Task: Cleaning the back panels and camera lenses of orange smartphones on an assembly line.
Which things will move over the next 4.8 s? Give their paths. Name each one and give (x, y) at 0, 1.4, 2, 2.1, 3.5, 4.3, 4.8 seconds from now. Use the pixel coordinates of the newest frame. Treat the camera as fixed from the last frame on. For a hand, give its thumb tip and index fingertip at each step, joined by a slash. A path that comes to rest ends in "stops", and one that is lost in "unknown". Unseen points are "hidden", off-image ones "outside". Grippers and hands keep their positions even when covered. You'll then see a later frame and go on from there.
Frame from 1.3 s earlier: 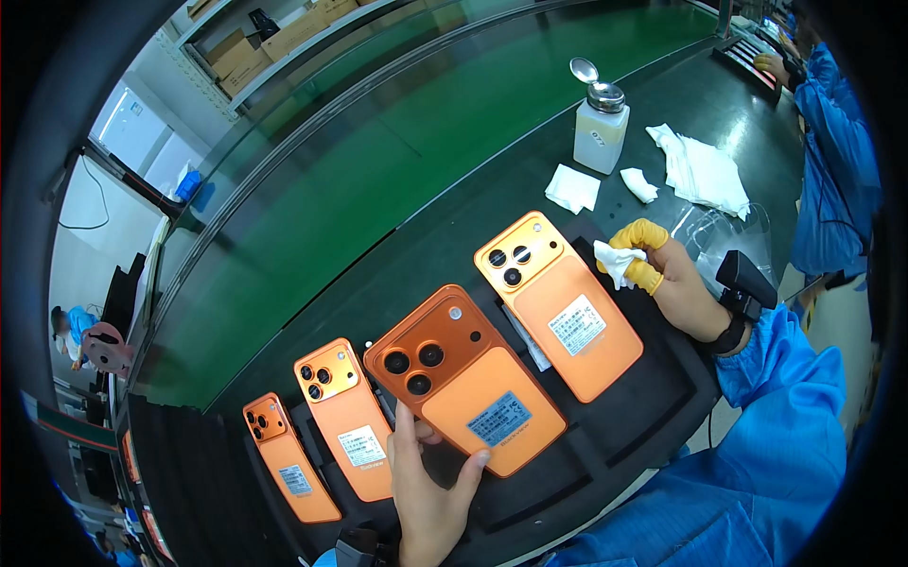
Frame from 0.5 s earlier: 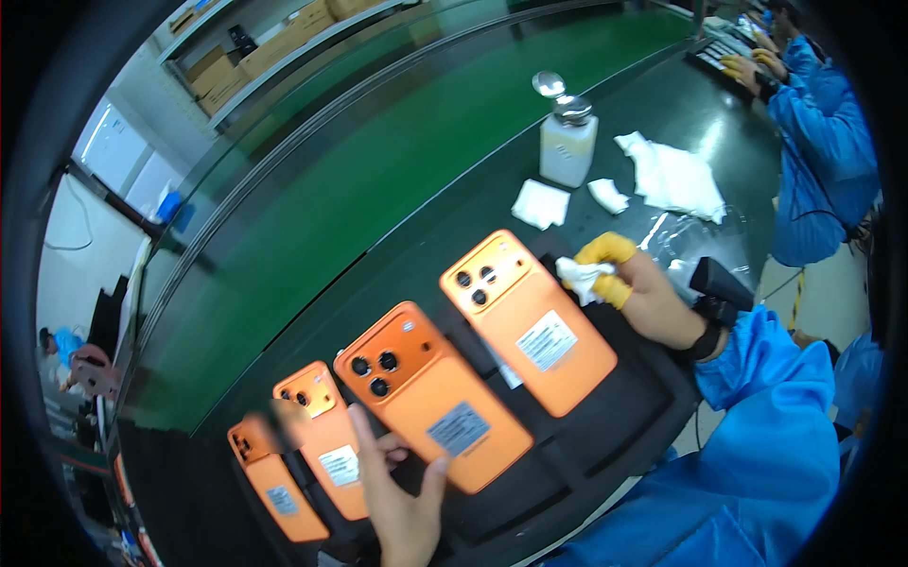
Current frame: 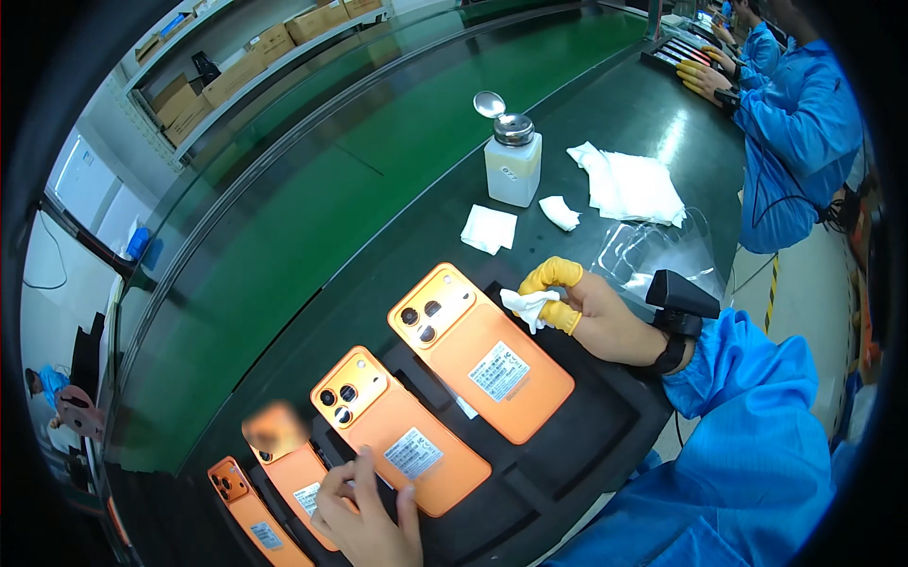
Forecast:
crumpled white wipe: (528, 306) (530, 319) (534, 319) (534, 317) (580, 283) (577, 286) (586, 277)
orange smartphone: (295, 479) (295, 479) (295, 479) (295, 479) (295, 479) (328, 487) (332, 487)
left hand: (405, 484)/(361, 448) (541, 431)/(506, 370) (542, 433)/(531, 378) (545, 443)/(532, 385) outside (410, 493)/(331, 465) (434, 523)/(421, 488)
right hand: (535, 314)/(522, 297) (536, 325)/(524, 306) (542, 326)/(527, 307) (541, 327)/(527, 308) (584, 291)/(569, 280) (581, 289)/(570, 283) (593, 275)/(577, 252)

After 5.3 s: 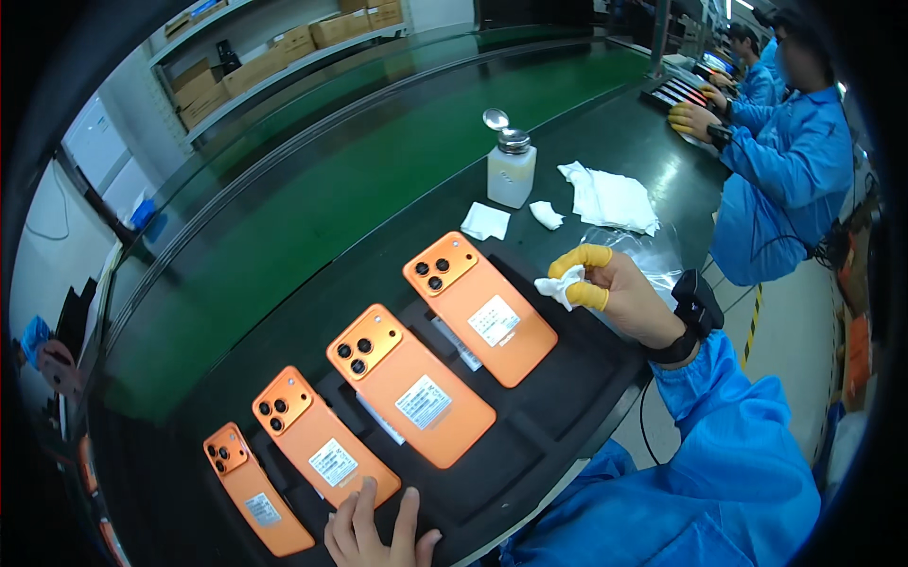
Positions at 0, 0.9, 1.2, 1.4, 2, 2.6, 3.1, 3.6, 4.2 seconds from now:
crumpled white wipe: (559, 286) (484, 275) (499, 309) (487, 239) (469, 235) (445, 246) (487, 273) (489, 275) (472, 302)
left hand: (427, 536)/(410, 495) (526, 412)/(454, 368) (514, 411)/(458, 371) (503, 411)/(452, 374) (511, 404)/(460, 370) unknown
right hand: (563, 289)/(551, 269) (493, 285)/(474, 264) (512, 307)/(495, 296) (495, 246)/(482, 238) (472, 229)/(451, 237) (463, 241)/(439, 243) (495, 264)/(470, 268) (499, 275)/(478, 269) (485, 300)/(459, 288)

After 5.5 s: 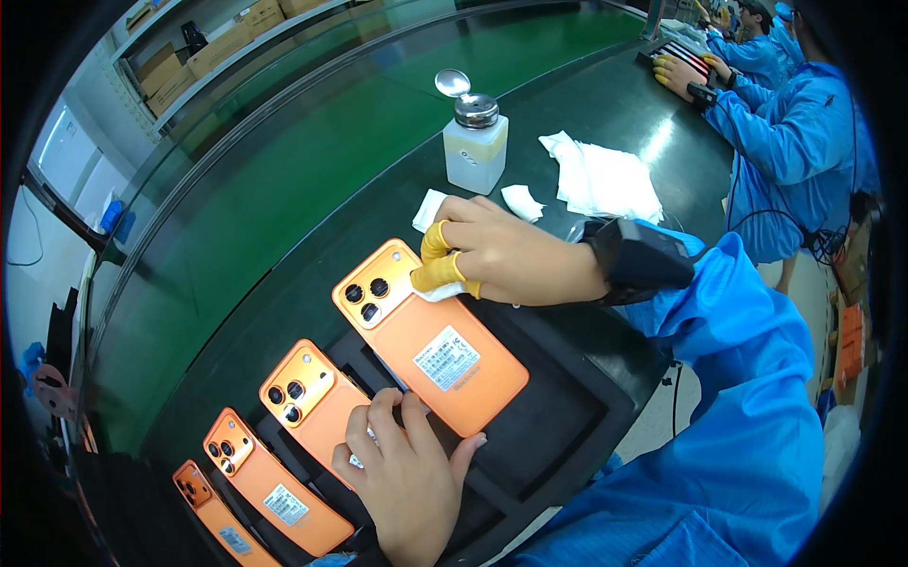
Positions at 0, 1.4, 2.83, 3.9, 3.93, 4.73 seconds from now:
crumpled white wipe: (440, 291) (442, 335) (498, 414) (413, 437) (393, 434) (342, 429)
left hand: (473, 444)/(408, 407) (421, 551)/(366, 526) (423, 559)/(386, 537) (406, 561)/(345, 525) (402, 554)/(336, 516) (406, 517)/(337, 484)
right hand: (462, 288)/(434, 284) (444, 404)/(447, 392) (532, 416)/(521, 411) (459, 434)/(431, 428) (431, 424)/(405, 418) (359, 418)/(350, 414)

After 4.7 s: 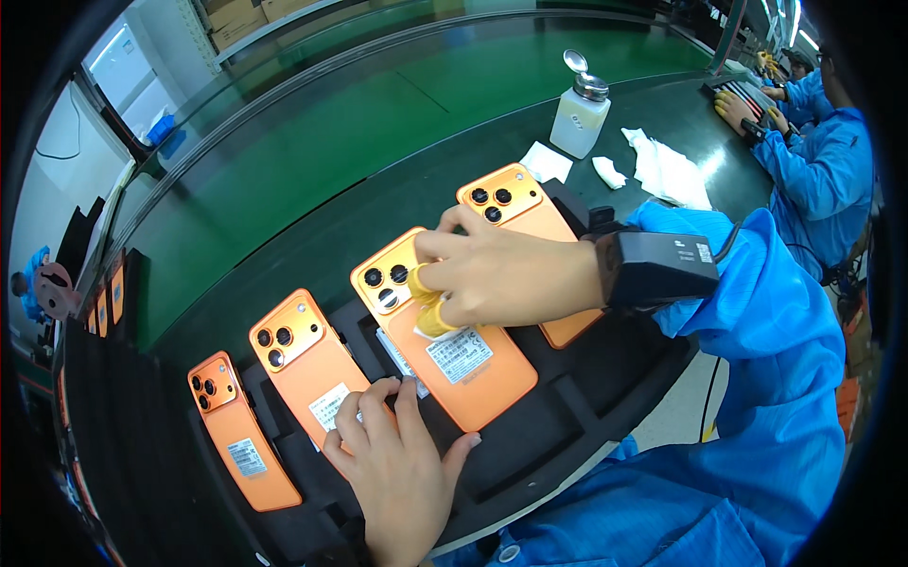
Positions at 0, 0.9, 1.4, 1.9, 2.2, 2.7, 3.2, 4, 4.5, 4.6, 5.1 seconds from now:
crumpled white wipe: (430, 332) (495, 354) (404, 348) (501, 437) (513, 414) (531, 374) (455, 424) (518, 338) (342, 377) (319, 381) (328, 365)
left hand: (465, 445)/(407, 394) (457, 443)/(415, 397) (414, 455)/(367, 421) (423, 503)/(370, 473) (438, 513)/(399, 485) (439, 514)/(406, 486) (438, 508)/(406, 482) (374, 516)/(322, 484) (390, 489)/(333, 456) (392, 493)/(333, 465) (391, 484)/(328, 459)
right hand: (454, 321)/(443, 316) (539, 367)/(538, 357) (432, 338)/(432, 327) (554, 451)/(548, 439) (502, 416)/(474, 406) (557, 378)/(543, 362) (503, 437)/(492, 432) (524, 343)/(514, 331) (329, 375)/(304, 368) (335, 375)/(307, 369) (340, 362)/(321, 350)

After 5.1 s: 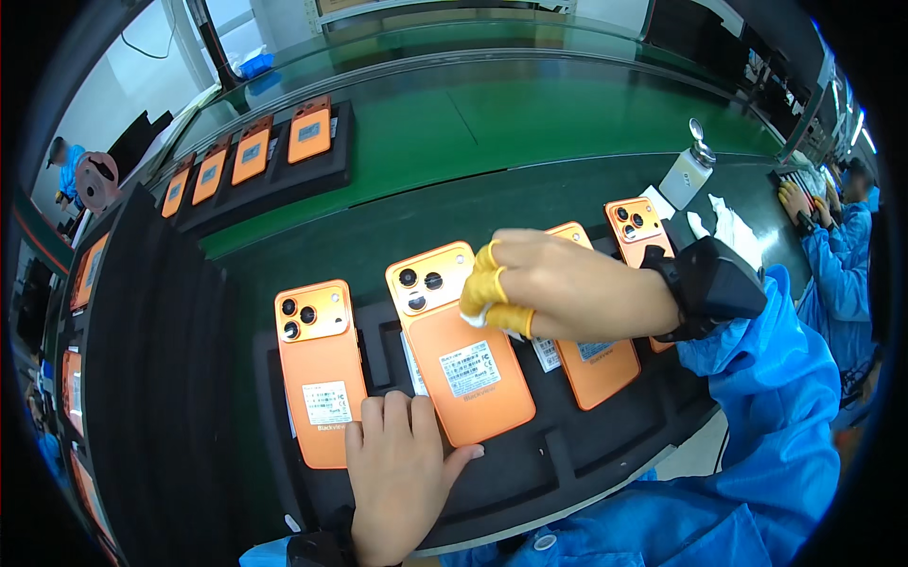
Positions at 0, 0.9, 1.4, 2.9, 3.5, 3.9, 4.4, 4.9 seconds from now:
crumpled white wipe: (474, 316) (392, 334) (466, 317) hidden (375, 478) (385, 470) (387, 509) (410, 453)
right hand: (487, 316)/(472, 300) (436, 348)/(410, 334) (498, 337)/(460, 327) (375, 473)/(372, 458) (401, 509)/(397, 495) (409, 506)/(415, 491) (417, 533)/(406, 523) (447, 490)/(412, 481)

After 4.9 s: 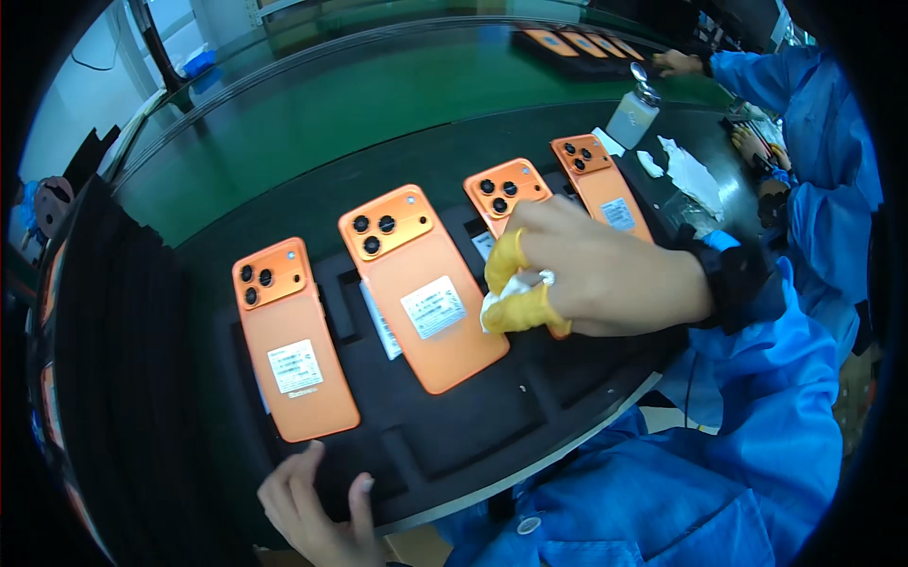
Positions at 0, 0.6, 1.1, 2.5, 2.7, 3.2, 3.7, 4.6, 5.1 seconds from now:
crumpled white wipe: (499, 299) (339, 307) (308, 341) hidden hidden hidden (396, 406) (486, 348) (725, 279)
left hand: (364, 472)/(320, 448) (369, 442)/(317, 419) (357, 443)/(313, 423) (326, 482)/(308, 460) (323, 484)/(308, 459) (328, 481)/(316, 456) (332, 489)/(320, 459) (358, 451)/(313, 426) (378, 439)/(324, 405)
right hand: (534, 326)/(505, 324) (364, 301)/(338, 295) (338, 329)/(305, 329) (347, 429)/(341, 417) (405, 438)/(400, 429) (374, 406)/(356, 395) (427, 419)/(422, 416) (536, 365)/(519, 351) (722, 302)/(714, 281)

